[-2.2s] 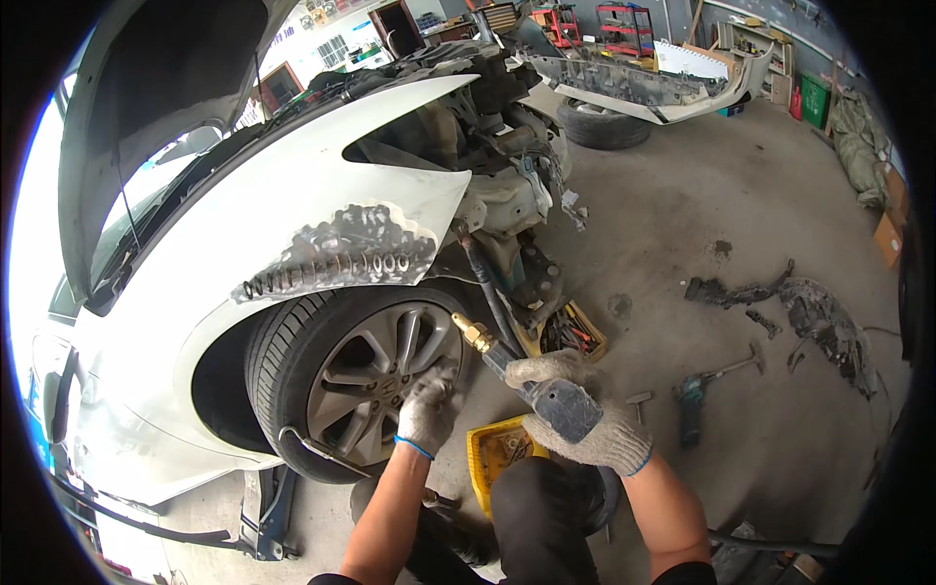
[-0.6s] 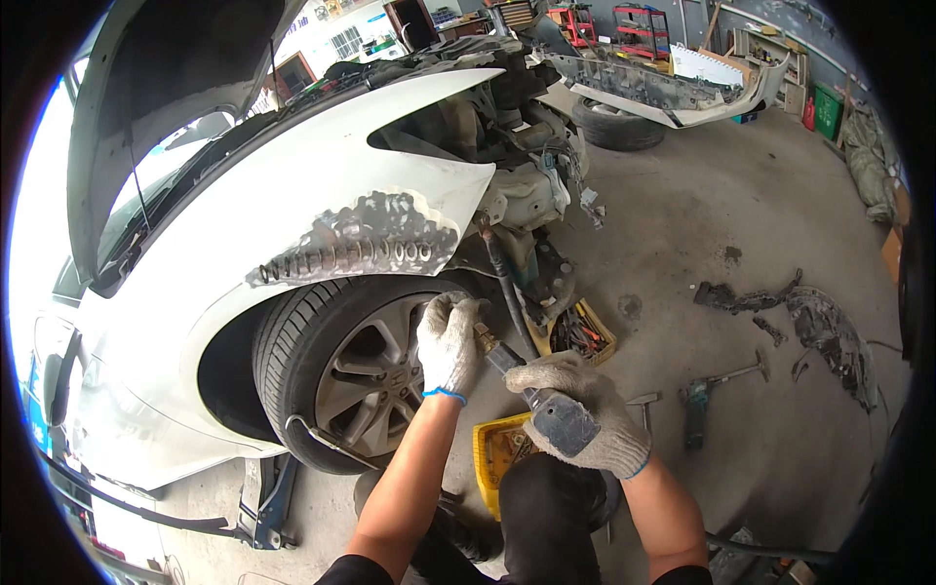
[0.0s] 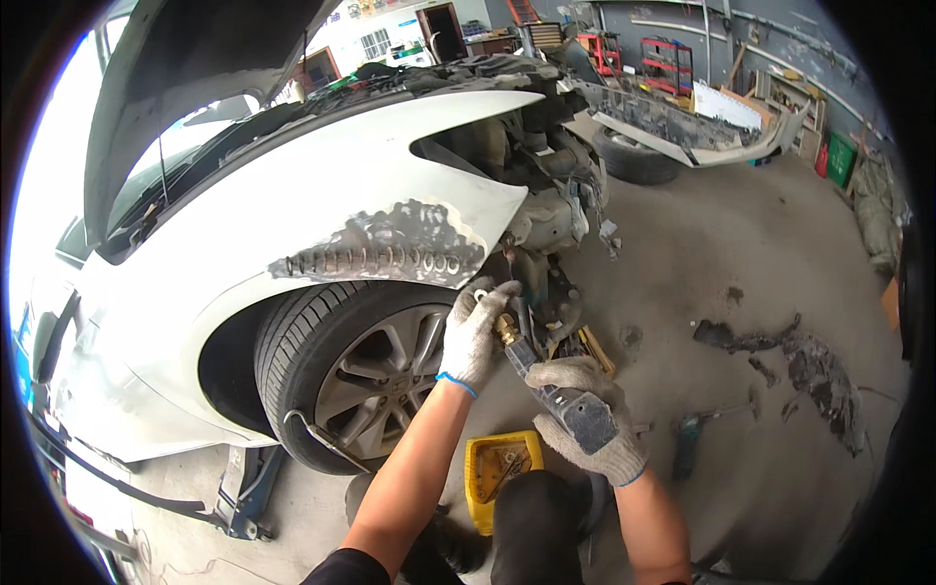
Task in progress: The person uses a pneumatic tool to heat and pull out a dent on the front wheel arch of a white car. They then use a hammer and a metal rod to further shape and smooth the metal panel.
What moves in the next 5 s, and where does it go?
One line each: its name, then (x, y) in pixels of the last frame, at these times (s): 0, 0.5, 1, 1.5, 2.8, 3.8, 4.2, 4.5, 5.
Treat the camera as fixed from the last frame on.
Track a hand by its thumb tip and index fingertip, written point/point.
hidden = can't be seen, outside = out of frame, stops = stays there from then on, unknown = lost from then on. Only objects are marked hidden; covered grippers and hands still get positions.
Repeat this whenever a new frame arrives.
dent-pulling spot welding gun with brass tip: (563, 399) (551, 365) (555, 343) (543, 344) (648, 401) (683, 438) (672, 443) (677, 446) (771, 463)
small metal pulling washer: (481, 295) hidden hidden hidden (459, 269) stops
left hand: (496, 295)/(498, 282) (489, 267)/(501, 271) (498, 260)/(512, 267) (505, 260)/(513, 279) (500, 258)/(514, 254) (490, 325)/(499, 335) (456, 272)/(473, 272) (480, 306)/(491, 311) (509, 454)/(506, 456)
right hand: (547, 414)/(539, 384) (534, 386)/(524, 349) (543, 371)/(530, 329) (530, 373)/(515, 329) (629, 434)/(637, 378) (664, 461)/(676, 418) (656, 467)/(662, 430) (666, 467)/(670, 430) (767, 505)/(766, 460)

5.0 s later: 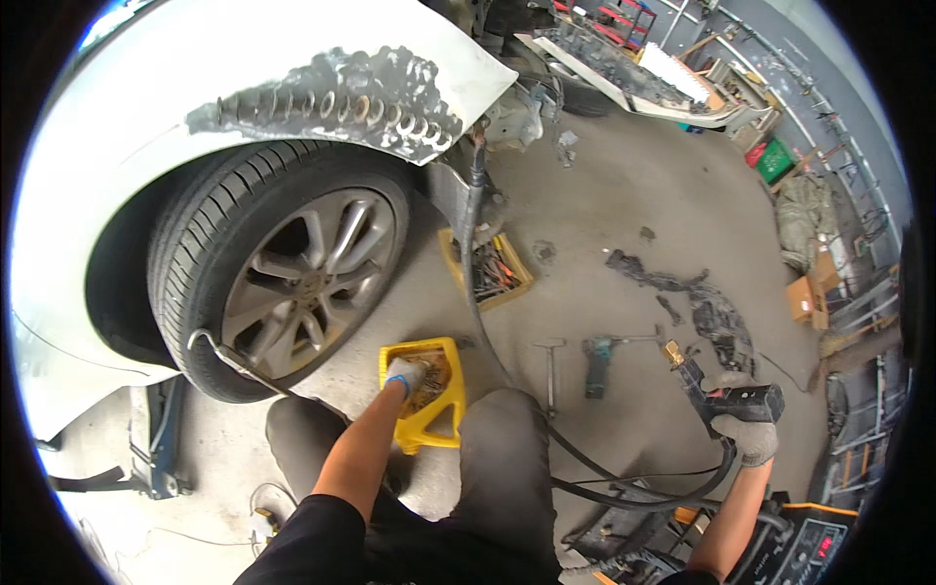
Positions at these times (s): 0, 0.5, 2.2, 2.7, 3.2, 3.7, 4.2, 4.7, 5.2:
left hand: (433, 367)/(427, 370) (459, 302)/(462, 303) (409, 234)/(406, 208) (405, 182)/(408, 149) (378, 175)/(384, 156) (383, 173)/(388, 166) (399, 184)/(402, 170) (419, 194)/(418, 171) (439, 201)/(419, 160)

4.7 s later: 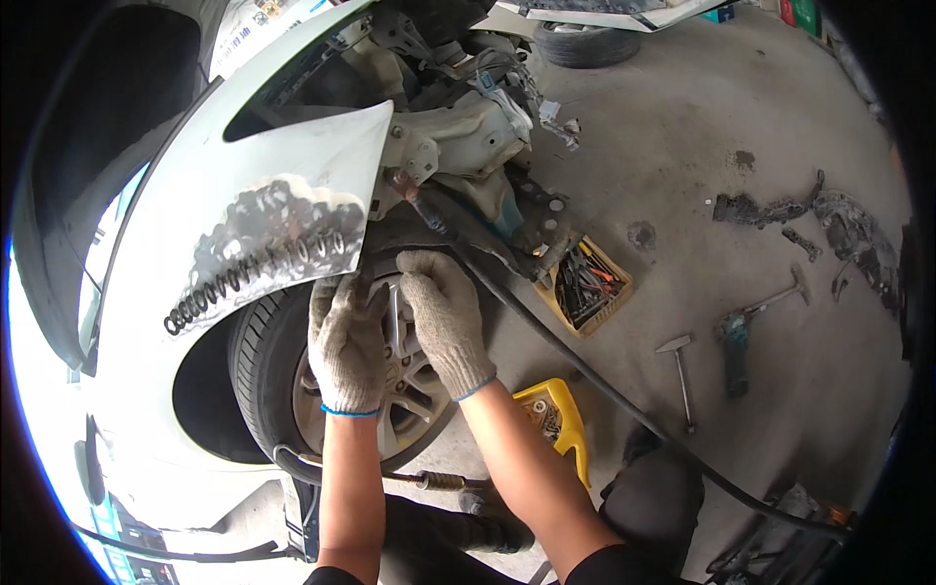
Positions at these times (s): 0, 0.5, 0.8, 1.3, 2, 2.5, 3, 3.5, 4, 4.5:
left hand: (345, 300)/(341, 273) (365, 298)/(346, 256) (354, 299)/(342, 253) (337, 285)/(348, 254) (342, 281)/(350, 259) (334, 285)/(339, 258) (329, 289)/(336, 262) (349, 288)/(338, 253) (335, 282)/(351, 238) (345, 291)/(346, 255)
right hand: (407, 279)/(402, 267) (386, 260)/(392, 221) (365, 267)/(371, 220) (379, 240)/(385, 233) (372, 252)/(372, 234) (359, 254)/(360, 241) (350, 245)/(349, 238) (365, 253)/(367, 237) (356, 241)/(361, 238) (385, 230)/(372, 240)

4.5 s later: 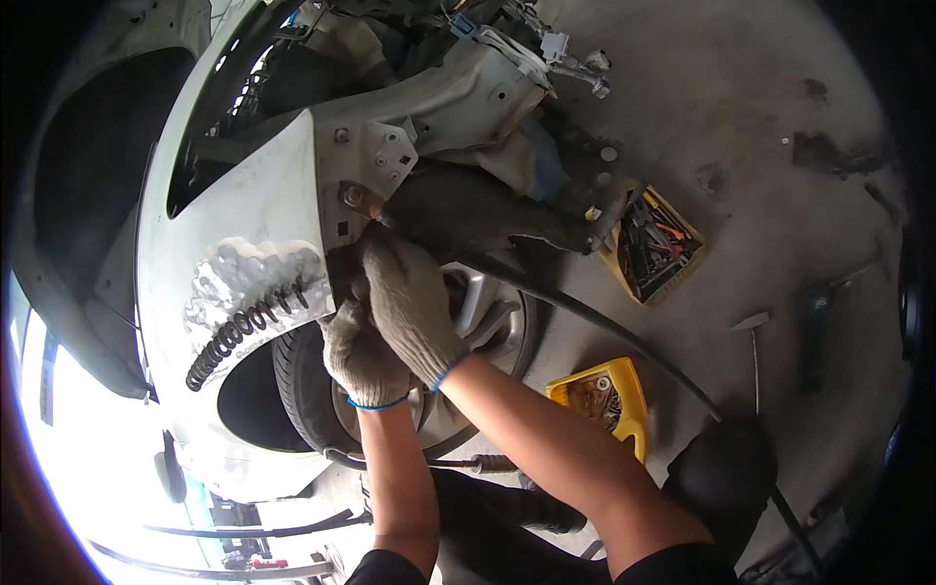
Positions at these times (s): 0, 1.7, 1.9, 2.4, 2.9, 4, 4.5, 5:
steel body hammer: (755, 348) (755, 348) (760, 345) (749, 279) (463, 298) (420, 295) (426, 292) (403, 295)
left hand: (347, 317)/(347, 273) (350, 292)/(348, 264) (369, 302)/(363, 278) (366, 299)/(373, 302) (328, 309)/(342, 306) (315, 316)/(332, 350) (316, 320)/(328, 366) (314, 322)/(329, 371)
right hand: (376, 244)/(370, 253) (681, 313)/(697, 302) (758, 358)/(772, 342) (741, 343)/(743, 348) (436, 366)/(423, 386) (368, 417)/(377, 417) (370, 422)/(371, 394) (371, 426)/(368, 394)

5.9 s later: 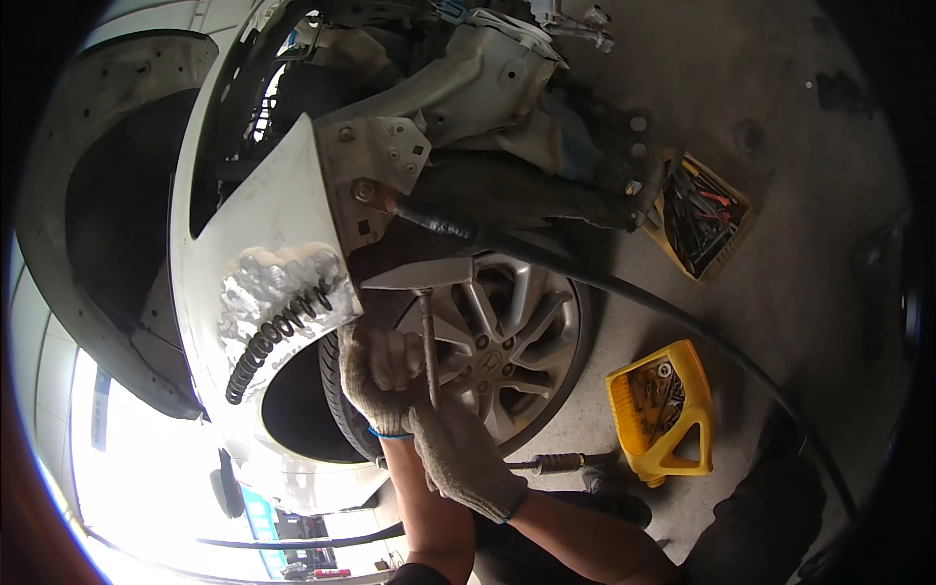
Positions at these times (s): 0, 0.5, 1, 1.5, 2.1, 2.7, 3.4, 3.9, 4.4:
steel body hammer: (426, 303) (472, 294) (507, 237) (485, 94) (454, 137) (421, 160) (491, 173) (486, 128) (460, 149)
left hand: (348, 339)/(363, 336) (353, 336)/(371, 345) (361, 324)/(390, 339) (235, 150)/(243, 133) (316, 124)/(321, 143) (320, 134)/(318, 150) (319, 136)/(316, 155) (318, 132)/(312, 156) (310, 129)/(305, 159)
right hand: (419, 435)/(415, 408) (445, 423)/(439, 400) (464, 381)/(461, 355) (476, 209)/(492, 197) (493, 148)/(518, 143) (459, 167)/(495, 162) (482, 164)/(525, 160) (488, 129)/(516, 139) (482, 140)/(511, 152)

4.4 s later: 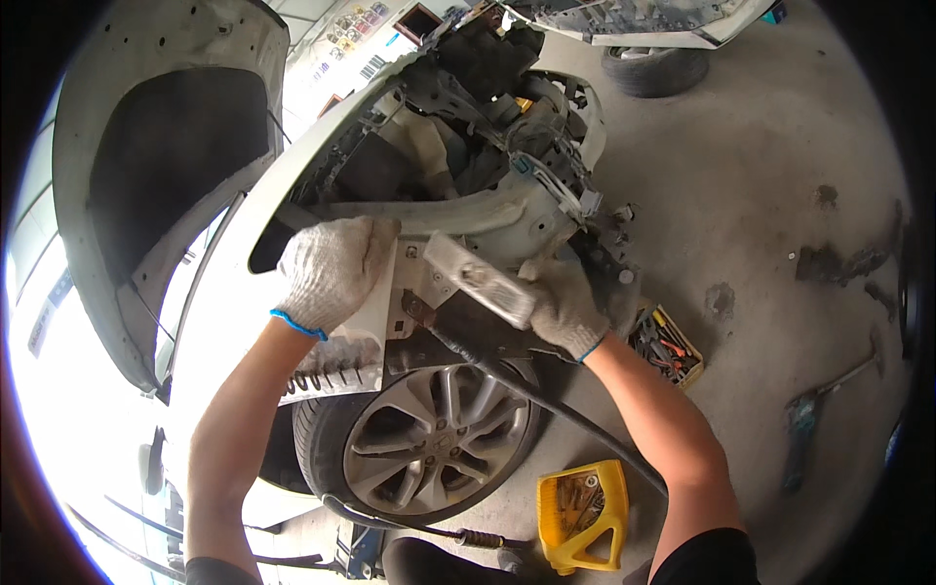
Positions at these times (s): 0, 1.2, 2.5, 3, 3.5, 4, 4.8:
steel body hammer: (488, 284) (444, 281) (573, 306) (550, 327) (526, 306) (507, 307) (525, 302)
left hand: (387, 230)/(369, 245) (392, 226)/(382, 228) (423, 234)/(398, 226) (414, 240)/(388, 230) (419, 242)/(379, 233) (421, 241)/(382, 235) (413, 240)/(380, 231)
right hand: (509, 288)/(524, 295) (486, 299)/(518, 312) (544, 358)/(533, 372) (517, 360)/(495, 374) (495, 361)/(465, 392) (458, 359)/(450, 388) (472, 355)/(466, 379)

